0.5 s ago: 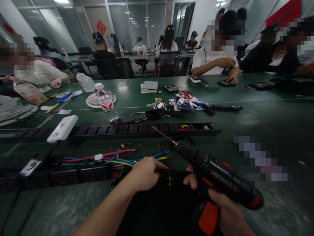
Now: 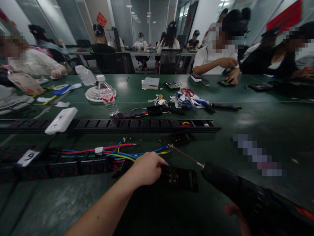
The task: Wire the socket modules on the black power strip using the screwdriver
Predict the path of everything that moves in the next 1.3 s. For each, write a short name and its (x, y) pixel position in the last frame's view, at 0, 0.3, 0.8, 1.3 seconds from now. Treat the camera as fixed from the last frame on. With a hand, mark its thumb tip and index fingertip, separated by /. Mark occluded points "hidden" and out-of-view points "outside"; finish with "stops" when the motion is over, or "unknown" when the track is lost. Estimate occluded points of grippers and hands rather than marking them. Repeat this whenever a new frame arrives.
black and orange cordless screwdriver: (255, 202) (238, 190) (214, 173) (218, 173)
yellow-green wire: (125, 157) (125, 157) (120, 155) (116, 156)
left hand: (158, 170)/(170, 171) (159, 169)/(170, 168) (159, 169)/(155, 170) (160, 166)/(159, 169)

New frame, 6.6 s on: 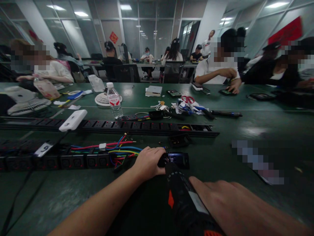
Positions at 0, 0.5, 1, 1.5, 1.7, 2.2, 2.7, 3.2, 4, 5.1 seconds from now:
black and orange cordless screwdriver: (186, 202) (187, 202) (188, 199) (186, 200) (184, 198) (185, 196) (181, 190) (183, 193) (187, 201) (186, 203)
right hand: (202, 222)/(185, 191) (202, 219)/(185, 188) (189, 214)/(185, 190) (208, 232)/(189, 196) (202, 233)/(188, 193) outside/(192, 200) (192, 219)/(189, 193) (198, 218)/(190, 195) (197, 235)/(183, 186) outside/(192, 199)

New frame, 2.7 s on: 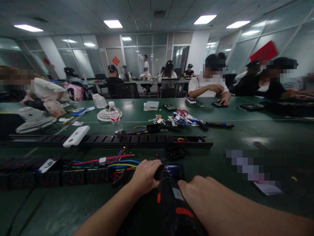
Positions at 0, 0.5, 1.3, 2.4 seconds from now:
black and orange cordless screwdriver: (174, 200) (175, 202) (178, 209) (178, 212)
right hand: (183, 227)/(181, 202) (188, 225)/(181, 204) outside/(175, 196) outside/(184, 208)

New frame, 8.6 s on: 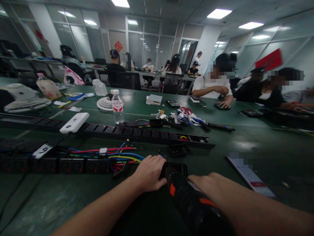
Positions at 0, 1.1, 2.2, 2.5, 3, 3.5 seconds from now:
black and orange cordless screwdriver: (191, 200) (189, 209) (191, 211) (190, 212) (193, 216) (191, 219)
right hand: (193, 215)/(189, 195) outside/(190, 206) outside/(204, 232) outside/(193, 216) outside/(196, 218) outside/(193, 212)

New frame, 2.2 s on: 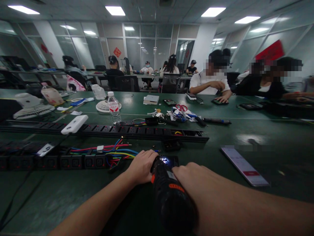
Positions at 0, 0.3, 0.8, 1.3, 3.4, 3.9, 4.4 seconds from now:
black and orange cordless screwdriver: (170, 189) (170, 190) (173, 195) (172, 198) hidden hidden hidden
left hand: (157, 166)/(158, 159) (158, 167)/(158, 160) (157, 170)/(159, 159) (158, 171)/(159, 159) (161, 172)/(158, 158) stops
right hand: (191, 213)/(180, 205) (185, 217)/(173, 194) (186, 235)/(178, 197) (181, 229)/(175, 193) unknown

